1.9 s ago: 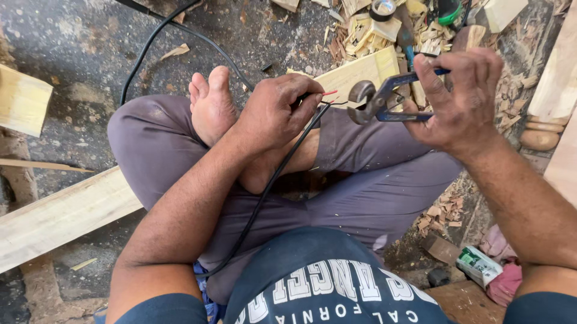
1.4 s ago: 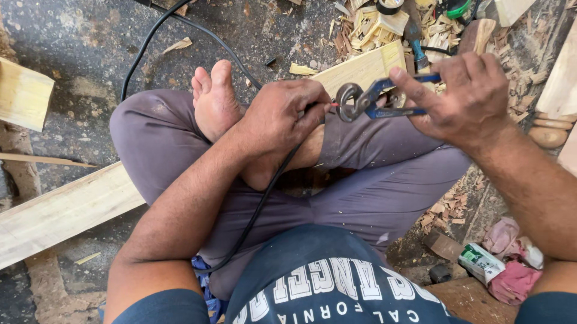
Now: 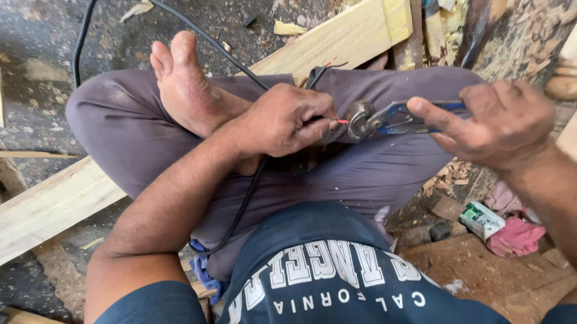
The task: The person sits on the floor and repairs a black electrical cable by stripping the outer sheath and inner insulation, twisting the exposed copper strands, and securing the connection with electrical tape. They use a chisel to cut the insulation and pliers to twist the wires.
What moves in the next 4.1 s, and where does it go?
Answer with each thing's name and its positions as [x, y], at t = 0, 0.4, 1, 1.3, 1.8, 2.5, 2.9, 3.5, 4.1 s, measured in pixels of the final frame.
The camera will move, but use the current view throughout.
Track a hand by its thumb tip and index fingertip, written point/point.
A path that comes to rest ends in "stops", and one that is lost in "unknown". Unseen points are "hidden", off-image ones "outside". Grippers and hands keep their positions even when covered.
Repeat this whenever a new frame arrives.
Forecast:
blue-handled pincer pliers: [384, 118] [380, 118] [379, 109] [364, 114] [366, 139] [376, 125] [371, 61] outside outside
black power cord with red and black inner wires: [219, 48] [221, 46] [221, 44] [223, 47] [226, 54] [233, 63] [231, 51] outside outside
left hand: [331, 126]/[323, 122] [325, 116]/[319, 111] [325, 115]/[317, 112] [324, 116]/[317, 112] [324, 132]/[317, 127] [332, 137]/[323, 135] [324, 106]/[316, 109] [314, 76]/[313, 74] [294, 35]/[289, 40]
right hand: [421, 126]/[408, 98] [404, 123]/[399, 92] [415, 121]/[406, 89] [411, 116]/[393, 90] [407, 162]/[387, 119] [418, 146]/[398, 118] [451, 170]/[438, 124] [343, 19]/outside outside

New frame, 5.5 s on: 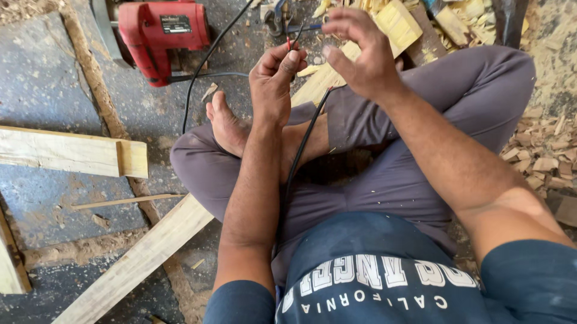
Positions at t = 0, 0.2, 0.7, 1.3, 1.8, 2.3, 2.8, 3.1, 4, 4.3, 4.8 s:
left hand: [293, 54]/[295, 45] [305, 62]/[306, 53] [315, 68]/[314, 58] [305, 62]/[307, 55] [300, 62]/[303, 57] [299, 61]/[303, 61] [297, 62]/[301, 61] [299, 61]/[304, 59] [297, 62]/[305, 61] stops
right hand: [329, 49]/[328, 23] [317, 42]/[313, 28] [314, 49]/[315, 46] [314, 53]/[312, 51] [311, 54]/[309, 54] [310, 57]/[307, 58] [310, 58]/[307, 62] [312, 55]/[307, 55] [312, 55]/[308, 58] stops

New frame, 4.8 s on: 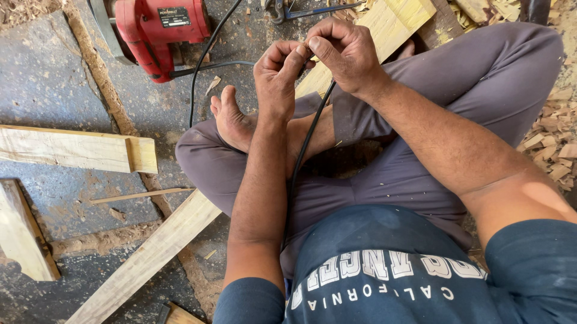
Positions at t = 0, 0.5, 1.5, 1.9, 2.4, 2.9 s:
right hand: [314, 43]/[309, 47] [312, 44]/[309, 48] [314, 53]/[310, 41] [318, 57]/[319, 46] stops

